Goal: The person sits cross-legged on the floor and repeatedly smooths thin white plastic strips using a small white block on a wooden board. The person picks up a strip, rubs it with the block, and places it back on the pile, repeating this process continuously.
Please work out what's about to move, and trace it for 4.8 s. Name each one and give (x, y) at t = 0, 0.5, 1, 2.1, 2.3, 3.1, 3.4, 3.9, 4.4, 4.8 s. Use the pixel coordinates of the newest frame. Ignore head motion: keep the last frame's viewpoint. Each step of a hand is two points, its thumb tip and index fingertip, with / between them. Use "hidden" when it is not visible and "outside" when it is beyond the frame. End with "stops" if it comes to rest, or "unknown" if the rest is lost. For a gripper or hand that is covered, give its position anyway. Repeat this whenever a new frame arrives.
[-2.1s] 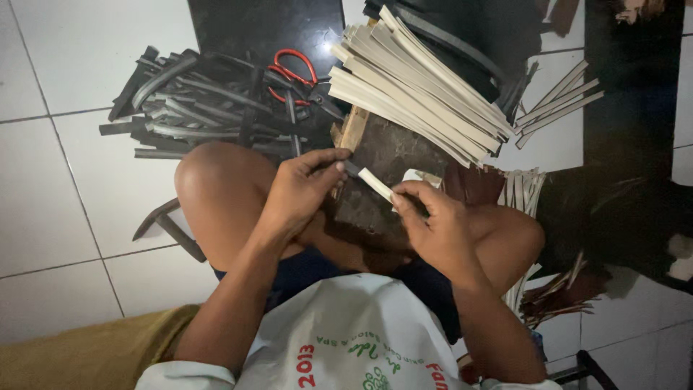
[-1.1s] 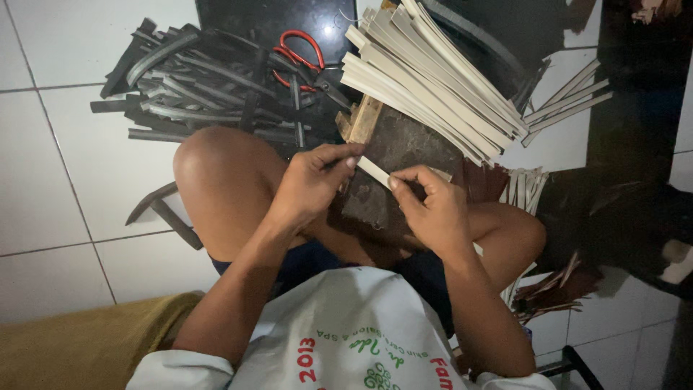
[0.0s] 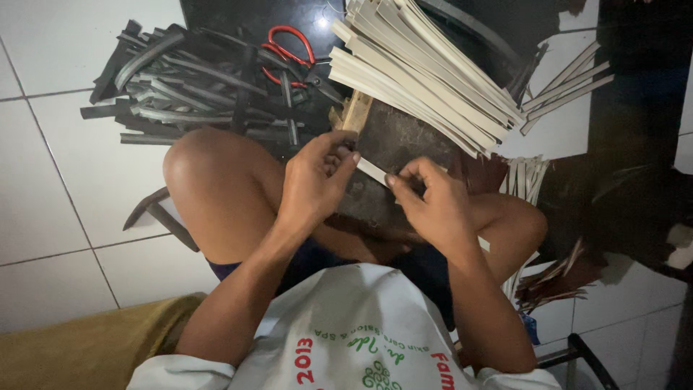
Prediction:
cream strip: (377, 173) (380, 177) (384, 179) (391, 182) (378, 166) (403, 183) (404, 184) (384, 171) stops
left hand: (356, 157)/(351, 139) (352, 173)/(368, 163) (374, 211)/(381, 173) (362, 202)/(380, 173) (367, 196)/(380, 168) (383, 203)/(394, 177) (404, 234)/(400, 182) (391, 213)/(397, 178) (395, 215)/(404, 181) (401, 219)/(407, 181)
right hand: (390, 177)/(403, 175) (391, 181)/(406, 181) (391, 184)/(407, 182) (399, 184)/(414, 178) (389, 172)/(401, 164) (418, 191)/(428, 189) (417, 191)/(428, 183) (419, 191)/(428, 182) (431, 199)/(435, 195) (427, 199)/(435, 194)

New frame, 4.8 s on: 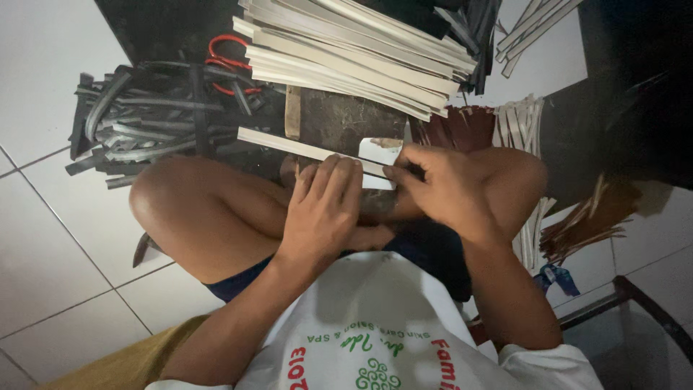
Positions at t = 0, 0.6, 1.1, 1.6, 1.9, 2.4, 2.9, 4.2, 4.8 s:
cream strip: (330, 155) (317, 155) (315, 154) (314, 155) (312, 154) (318, 151) (318, 161) outside hidden
black strip: (370, 163) (320, 151) (315, 150) (314, 151) (312, 149) (320, 148) (321, 158) hidden hidden
left hand: (360, 201)/(356, 160) (386, 223)/(357, 162) (384, 209)/(371, 160) (407, 225)/(385, 169) (393, 227)/(382, 170) (376, 197)/(380, 210) (325, 176)/(331, 181) (337, 179)/(343, 160) (308, 180)/(314, 162)
right hand: (387, 173)/(396, 166) (394, 172)/(399, 163) (399, 170)/(404, 162) (404, 167)/(406, 163) (391, 169)/(405, 161) (392, 200)/(391, 200) (388, 240)/(387, 241) (581, 66)/(584, 61) outside

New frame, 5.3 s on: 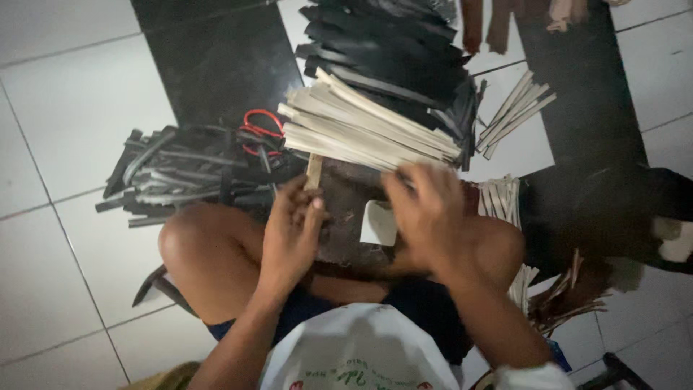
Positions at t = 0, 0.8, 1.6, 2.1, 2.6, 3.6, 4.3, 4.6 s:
cream strip: hidden hidden (418, 125) (343, 210) stops
left hand: (319, 203)/(308, 179) (300, 186)/(297, 177) (309, 197)/(314, 188) (313, 198)/(314, 186) (308, 197)/(313, 187) (311, 193)/(310, 186) (313, 204)/(317, 189) (316, 222)/(321, 193)
right hand: (393, 185)/(388, 174) (376, 111)/(379, 99) (385, 122)/(387, 117) (360, 221)/(359, 209) (357, 218)/(354, 210) (354, 216)/(353, 210) (355, 216)/(355, 206) (356, 218)/(358, 204)

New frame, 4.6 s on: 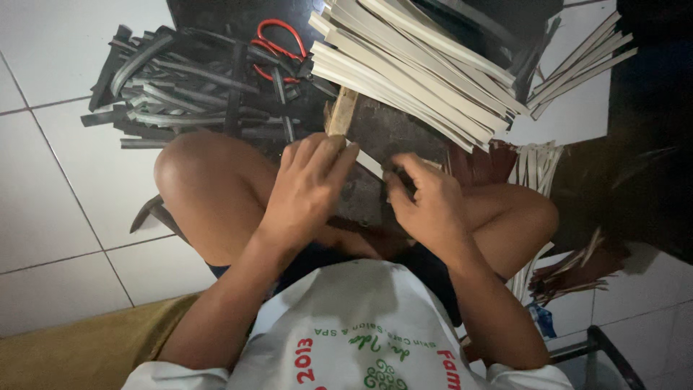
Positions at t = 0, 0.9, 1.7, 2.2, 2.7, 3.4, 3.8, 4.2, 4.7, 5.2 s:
black strip: hidden hidden (392, 187) (390, 180) (388, 173) (393, 187) (396, 181) (399, 175) (384, 166) (380, 167)
cream strip: (375, 168) (376, 174) (390, 187) (381, 175) (386, 177) (383, 175) (376, 168) (373, 167) (367, 163) (367, 166)
left hand: (341, 177)/(353, 143) (350, 191)/(364, 161) (360, 197)/(371, 171) (355, 193)/(368, 165) (359, 195)/(368, 163) (374, 202)/(382, 171) (366, 196)/(376, 163) (370, 198)/(381, 169) (390, 209)/(396, 174) (396, 227)/(408, 182)
right hand: (388, 177)/(392, 160) (384, 181)/(392, 171) (401, 196)/(406, 186) (390, 183)/(399, 174) (404, 186)/(404, 171) (403, 189)/(405, 171) (402, 182)/(404, 163) (414, 188)/(421, 180) (410, 188)/(424, 183) (428, 196)/(434, 189)

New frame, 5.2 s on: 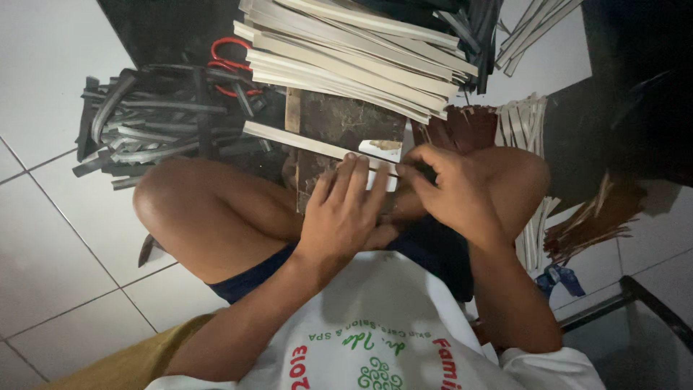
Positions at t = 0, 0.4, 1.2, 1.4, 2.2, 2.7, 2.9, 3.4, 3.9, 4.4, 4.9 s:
black strip: (349, 151) (323, 143) (314, 141) (313, 140) (312, 134) (321, 127) (325, 118) (346, 136) (356, 161) (390, 177) (399, 163)
cream strip: (336, 153) (319, 147) (312, 145) (310, 144) (310, 139) (317, 130) (320, 119) (353, 134) (364, 158) (383, 179) (399, 168)
left hand: (379, 208)/(377, 159) (364, 193)/(365, 159) (386, 229)/(374, 164) (393, 227)/(378, 167) (369, 213)/(369, 200) (376, 214)/(376, 201) (374, 205)/(377, 204) (368, 189)/(368, 197) (325, 110)/(332, 128) (297, 63)/(315, 100) (351, 162)/(341, 117)
right hand: (402, 170)/(408, 162) (378, 165)/(383, 151) (396, 171)/(399, 162) (396, 170)/(406, 160) (394, 181)/(395, 161) (382, 205)/(385, 196) (387, 217)/(385, 208) (407, 244)/(402, 239) (413, 263)/(408, 259) (435, 262)/(430, 258) (529, 199)/(524, 179)

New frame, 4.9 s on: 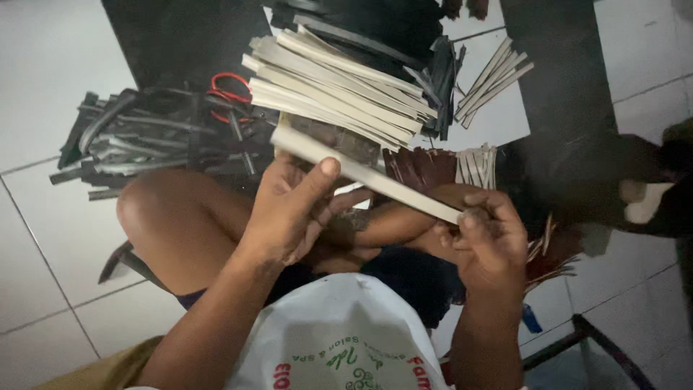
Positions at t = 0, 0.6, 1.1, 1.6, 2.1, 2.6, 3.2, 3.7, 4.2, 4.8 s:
black strip: (368, 174) (396, 212) (413, 225) (420, 246) (390, 192) hidden hidden hidden hidden hidden
cream strip: (368, 179) (395, 218) (412, 232) (420, 251) (388, 198) (528, 87) hidden hidden hidden hidden
black strip: hidden hidden hidden hidden hidden hidden hidden outside (327, 186) (332, 186)
left hand: (329, 161)/(323, 130) (336, 185)/(382, 187) (325, 197)/(354, 183) (334, 195)/(353, 201) (314, 153)/(313, 140) (307, 180)/(313, 172) (291, 172)/(297, 162) (285, 167)/(290, 157) (272, 153)/(265, 142) (269, 165)/(269, 156)
right hand: (473, 213)/(470, 199) (494, 199)/(467, 192) (491, 206)/(478, 190) (501, 202)/(485, 201) (470, 227)/(468, 216) (508, 119)/(514, 117) (381, 42)/(390, 14) outside (343, 206)/(343, 194) (342, 62)/(348, 55)

